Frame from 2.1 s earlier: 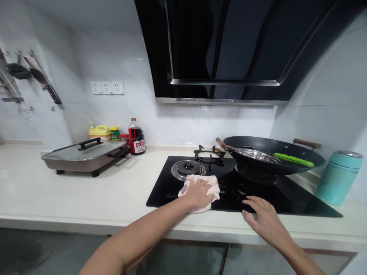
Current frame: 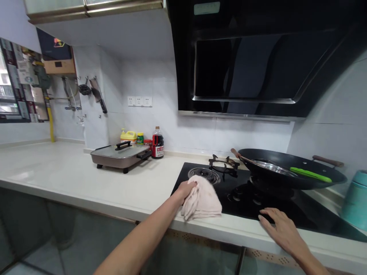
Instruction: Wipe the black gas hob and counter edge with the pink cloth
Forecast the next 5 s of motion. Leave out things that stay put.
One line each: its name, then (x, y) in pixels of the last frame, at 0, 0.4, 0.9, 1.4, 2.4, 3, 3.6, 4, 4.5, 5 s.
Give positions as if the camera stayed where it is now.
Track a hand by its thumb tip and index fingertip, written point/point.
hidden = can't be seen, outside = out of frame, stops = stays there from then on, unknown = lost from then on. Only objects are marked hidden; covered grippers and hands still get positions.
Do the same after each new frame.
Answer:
pink cloth: (192, 200) (195, 202) (189, 202) (184, 196) (309, 234) (216, 213) (220, 191) (221, 187) (243, 187) (244, 183)
right hand: (261, 218)/(260, 214) (257, 213)/(256, 210) (175, 194)/(185, 183) (175, 194)/(175, 186) (297, 219)/(300, 215) (209, 209)/(206, 201) (214, 196)/(214, 181) (224, 191)/(219, 179) (247, 195)/(244, 186) (247, 189)/(244, 181)

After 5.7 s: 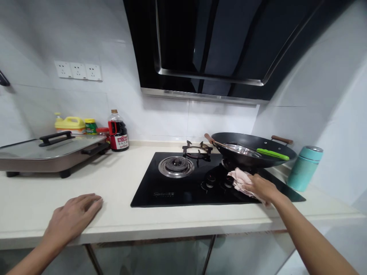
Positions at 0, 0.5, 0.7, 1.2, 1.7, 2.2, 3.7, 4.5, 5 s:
pink cloth: (244, 183) (264, 181) (256, 184) (261, 185) (243, 182) hidden (212, 205) (269, 183) (244, 189)
right hand: (244, 184)/(245, 180) (261, 183)/(265, 178) (255, 188)/(256, 183) (265, 187)/(262, 180) (240, 181)/(241, 177) unknown

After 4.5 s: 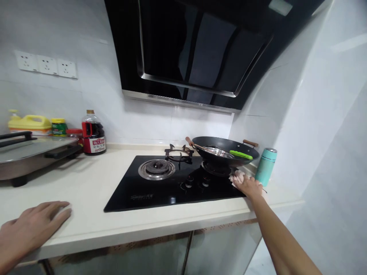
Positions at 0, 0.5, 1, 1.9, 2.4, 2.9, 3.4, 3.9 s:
pink cloth: (241, 181) (219, 187) (219, 194) (147, 212) (243, 198) (178, 209) (182, 199) (179, 193)
right hand: (235, 177)/(244, 175) (220, 190)/(221, 185) (223, 194)/(220, 192) (142, 216)/(144, 207) (246, 196)/(248, 198) (176, 210)/(179, 206) (181, 187)/(176, 190) (178, 202)/(176, 188)

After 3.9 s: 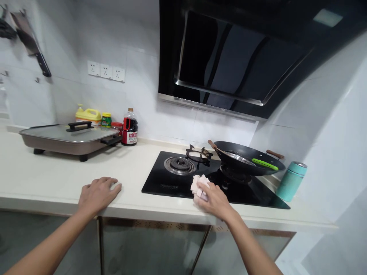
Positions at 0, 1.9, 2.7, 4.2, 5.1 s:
pink cloth: (201, 189) (208, 169) (212, 172) (236, 186) (287, 208)
right hand: (200, 196)/(199, 184) (208, 175)/(208, 174) (217, 180)/(213, 177) (233, 191)/(232, 184) (282, 211)/(287, 211)

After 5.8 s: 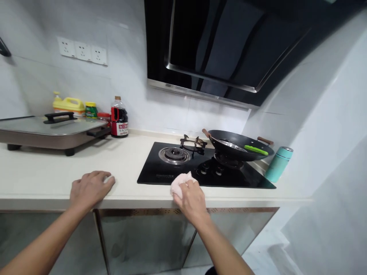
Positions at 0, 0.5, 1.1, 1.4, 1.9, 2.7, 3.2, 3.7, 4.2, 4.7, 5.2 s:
pink cloth: (182, 186) (179, 178) (181, 178) (192, 169) (200, 159) (212, 161) (218, 162) (231, 184) (191, 181) (146, 190) (155, 194)
left hand: (113, 177)/(110, 177) (111, 179)/(109, 178) (110, 179)/(109, 179) (110, 180)/(109, 180) (108, 179)/(107, 181) (105, 179)/(105, 181) (105, 178)/(104, 180) (111, 178)/(109, 179) (110, 181)/(110, 180) (115, 177)/(114, 172) (155, 212)/(158, 180)
right hand: (174, 195)/(178, 190) (183, 164)/(181, 166) (175, 180)/(172, 179) (184, 165)/(185, 165) (197, 159)/(195, 153) (212, 162)/(209, 161) (222, 162)/(217, 160) (232, 179)/(230, 178) (188, 177)/(185, 172) (135, 187)/(133, 183) (213, 179)/(208, 176)

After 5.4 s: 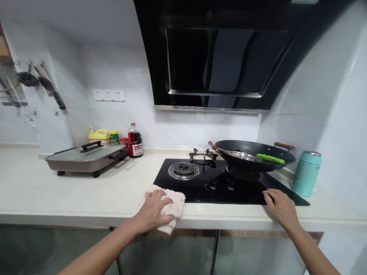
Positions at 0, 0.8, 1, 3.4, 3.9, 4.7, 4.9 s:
pink cloth: (166, 206) (212, 213) (176, 214) (103, 224) (194, 222) (103, 222) (139, 223)
left hand: (170, 217)/(173, 203) (225, 236)/(221, 211) (185, 234)/(186, 210) (110, 241)/(121, 212) (203, 226)/(205, 214) (106, 239)/(121, 210) (146, 243)/(155, 211)
right hand: (264, 193)/(261, 193) (260, 200)/(259, 198) (260, 200)/(259, 198) unknown

